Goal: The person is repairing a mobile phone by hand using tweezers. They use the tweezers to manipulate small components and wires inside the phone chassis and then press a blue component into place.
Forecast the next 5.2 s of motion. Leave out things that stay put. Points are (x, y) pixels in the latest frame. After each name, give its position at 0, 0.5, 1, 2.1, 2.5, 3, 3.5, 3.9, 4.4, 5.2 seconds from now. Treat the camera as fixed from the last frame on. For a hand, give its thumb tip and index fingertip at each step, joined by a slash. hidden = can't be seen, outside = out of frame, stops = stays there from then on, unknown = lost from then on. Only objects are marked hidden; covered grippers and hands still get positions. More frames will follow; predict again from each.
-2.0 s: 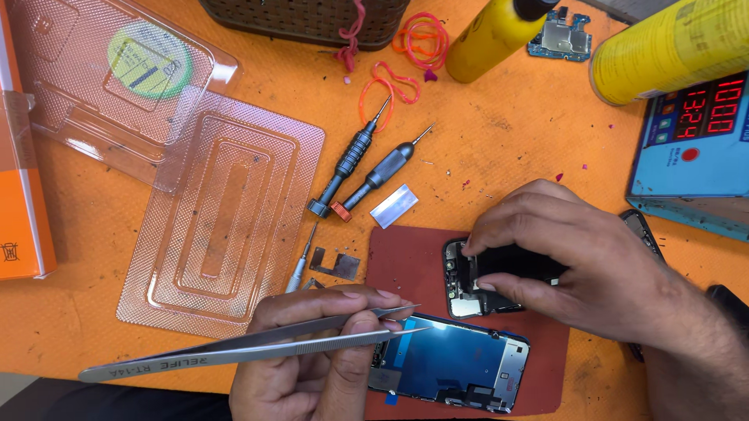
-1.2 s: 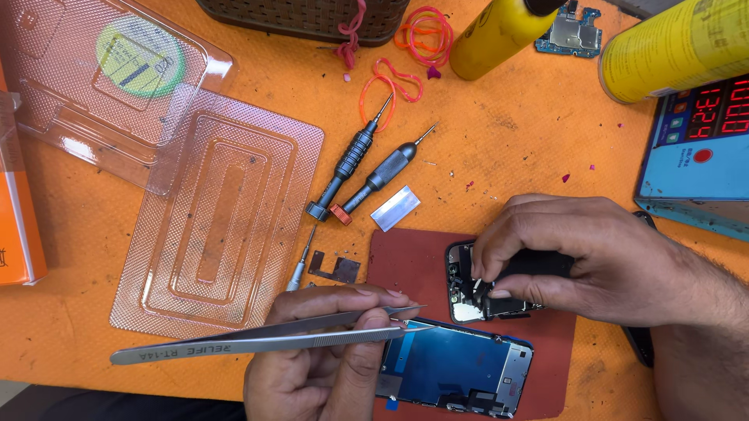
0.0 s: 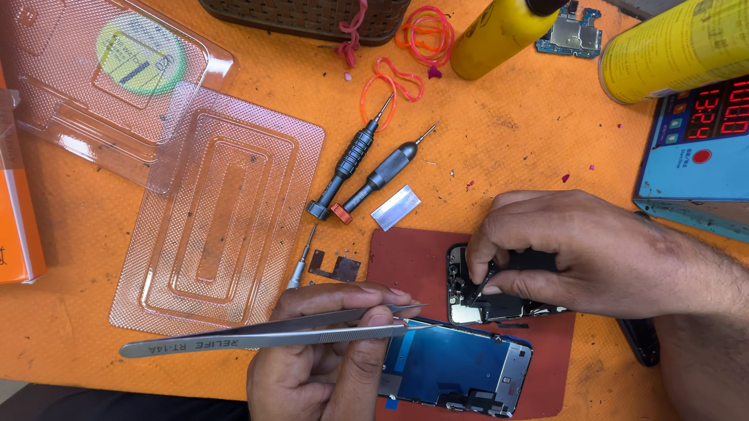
steel tweezers: (279, 334) (276, 335) (277, 336) (276, 344) (278, 344) (274, 343) (154, 395) (105, 246) (207, 227) (215, 216)
black earpiece flex cable assembly: (479, 288) (480, 290) (478, 288) (458, 275) (458, 277) (474, 273) (473, 271) (469, 268) (479, 271) (595, 279)
left hand: (376, 320)/(369, 299) (377, 320)/(370, 298) (378, 322)/(371, 301) (382, 330)/(372, 308) (381, 327)/(374, 309) (377, 326)/(370, 308) (263, 322)/(237, 311) (163, 301)/(139, 267) (178, 268)/(161, 254) (195, 281)/(173, 259)
right hand: (499, 299)/(482, 277) (506, 302)/(492, 281) (502, 299)/(483, 272) (461, 308)/(466, 282) (463, 289)/(471, 277) (480, 290)/(493, 276) (496, 298)/(478, 237) (492, 286)/(474, 234) (498, 292)/(493, 252) (623, 302)/(644, 289)

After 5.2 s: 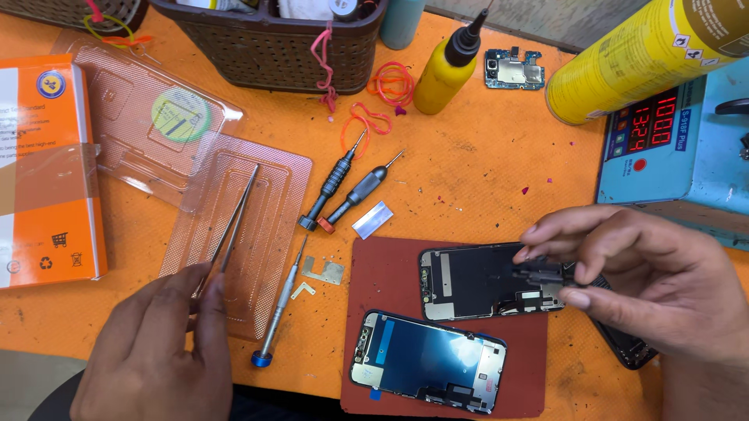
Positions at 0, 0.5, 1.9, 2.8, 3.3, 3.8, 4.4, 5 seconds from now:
phone screen with black back: (491, 281) (492, 279) (499, 265) (508, 175) (511, 174) (511, 174) (515, 174) (538, 153)
black earpiece flex cable assembly: (543, 274) (571, 255) (606, 240) (652, 216) (640, 224) (619, 231) (634, 231) (651, 227)
left hand: (212, 287)/(197, 270) (435, 333)/(427, 243) (466, 292)/(486, 234) (461, 204)/(494, 137) (378, 322)/(363, 232) (381, 385)/(367, 306) (464, 191)/(487, 157) (473, 184)/(477, 157)
right hand: (571, 294)/(583, 279) (595, 263)/(615, 246) (636, 251)/(656, 236) (684, 229)/(705, 214) (678, 233)/(692, 221) (649, 240)/(666, 226) (665, 242)/(682, 227) (691, 237)/(703, 225)

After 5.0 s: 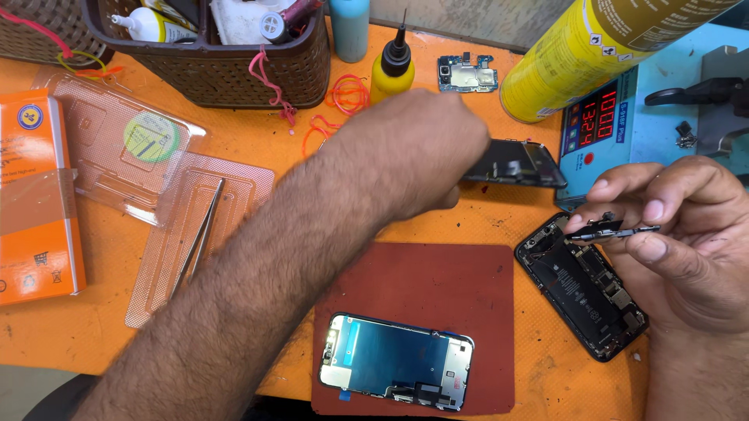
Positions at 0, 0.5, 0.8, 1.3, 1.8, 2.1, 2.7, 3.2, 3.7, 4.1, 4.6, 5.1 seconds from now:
phone screen with black back: (497, 161) (477, 169) stops
phone screen with blue film: (396, 363) (396, 363) (403, 359) (413, 353) (460, 327) (453, 327) (448, 332) stops
black earpiece flex cable assembly: (606, 230) (591, 241) (578, 242) (586, 249) (570, 257) (468, 304) (423, 317) (409, 313) (410, 314) (413, 313) (412, 316) (408, 319)
left hand: (435, 194)/(439, 168) (391, 301)/(400, 247) (378, 396)/(386, 319) (377, 391)/(397, 304) (420, 367)/(453, 279) (357, 334)/(341, 302) (382, 350)/(374, 333) (380, 348)/(371, 330) (378, 348)/(369, 329) (378, 348)/(369, 329) (378, 348)/(373, 328) (380, 351)/(379, 328)
right hand: (642, 239)/(656, 226) (621, 248)/(639, 232) (607, 249)/(623, 228) (613, 253)/(628, 231) (596, 260)/(610, 239) (500, 311)/(509, 292) (446, 333)/(446, 314) (434, 331)/(423, 314) (446, 317)/(426, 291) (459, 328)/(434, 304) (451, 340)/(426, 310) (444, 339)/(420, 309)

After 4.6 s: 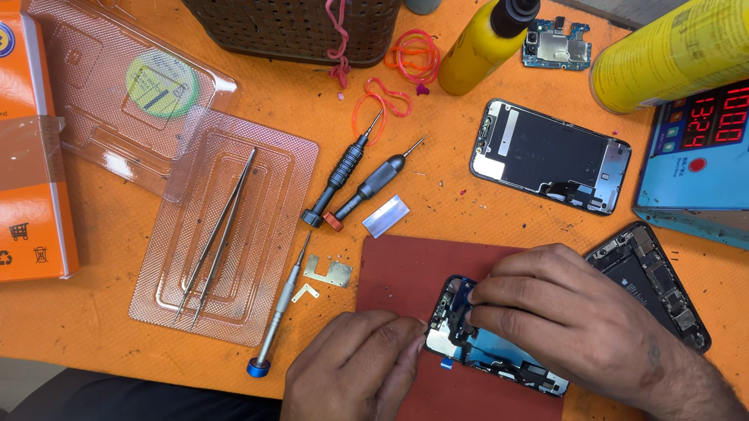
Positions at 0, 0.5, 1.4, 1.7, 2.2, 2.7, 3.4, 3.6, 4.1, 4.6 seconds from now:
black earpiece flex cable assembly: (460, 316) (455, 318) (472, 330) (456, 320) (453, 316) (455, 312) (452, 318) (469, 334) (475, 336) (470, 345)
left hand: (415, 346)/(413, 324) (416, 348)/(418, 324) (434, 362)/(438, 343) (428, 353)/(422, 336) (421, 347)/(419, 324) (432, 334)/(437, 296) (446, 329)/(440, 297) (463, 348)/(447, 297) (460, 343)/(447, 344) (460, 342)/(446, 343)
right hand: (506, 347)/(477, 310) (497, 345)/(469, 309) (516, 348)/(480, 310) (492, 342)/(463, 306) (495, 338)/(460, 299) (496, 336)/(465, 299) (513, 349)/(476, 303) (514, 363)/(487, 326) (500, 343)/(508, 328) (489, 363)/(481, 330)

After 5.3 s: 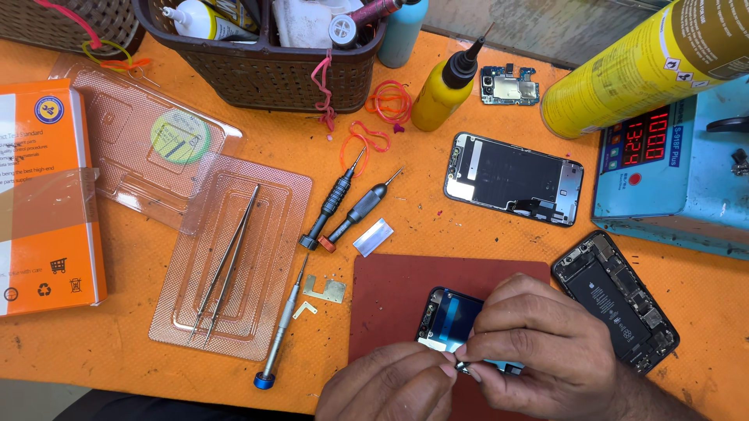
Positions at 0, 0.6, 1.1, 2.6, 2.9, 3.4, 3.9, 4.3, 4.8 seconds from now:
black earpiece flex cable assembly: (462, 367) (463, 378) (482, 386) (447, 328) (447, 329) (449, 331) (449, 333) stops
left hand: (458, 371)/(444, 369) (462, 383)/(454, 394) (456, 401)/(415, 367) (429, 349)/(434, 341) (430, 359)/(433, 339) (442, 365)/(433, 337) (431, 364)/(435, 332) (435, 367)/(434, 341) (433, 367)/(436, 354)
right hand: (463, 367)/(468, 347) (459, 380)/(468, 358) (510, 404)/(513, 373) (484, 353)/(458, 334) (485, 359)/(458, 337) (486, 359)/(463, 343) stops

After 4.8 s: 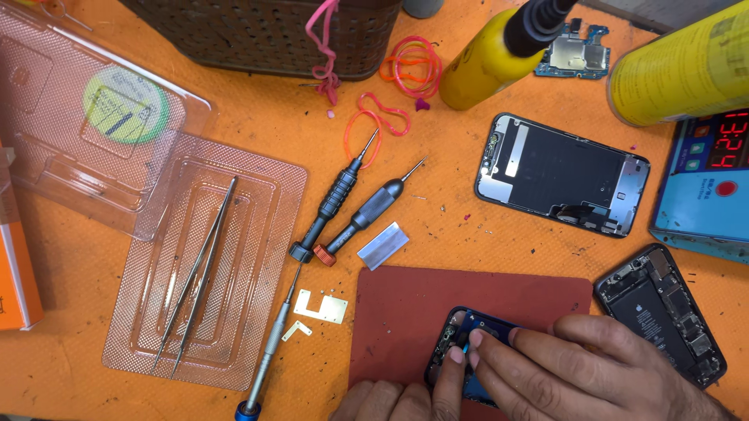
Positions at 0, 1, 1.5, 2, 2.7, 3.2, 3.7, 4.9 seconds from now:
black earpiece flex cable assembly: (465, 349) (467, 364) (468, 367) (468, 366) (457, 360) (463, 356) (462, 355) (456, 340)
left hand: (440, 373)/(445, 361) (455, 375)/(448, 339) (443, 365)/(444, 345) (452, 363)/(442, 348) (435, 387)/(444, 372) (438, 362)/(445, 349) (440, 370)/(444, 349) (435, 369)/(434, 337)
right hand: (508, 383)/(483, 360) (510, 396)/(486, 377) (504, 393)/(485, 379) (512, 398)/(488, 384) (505, 389)/(487, 363) (509, 387)/(484, 361) (506, 381)/(483, 358) (506, 370)/(471, 339)

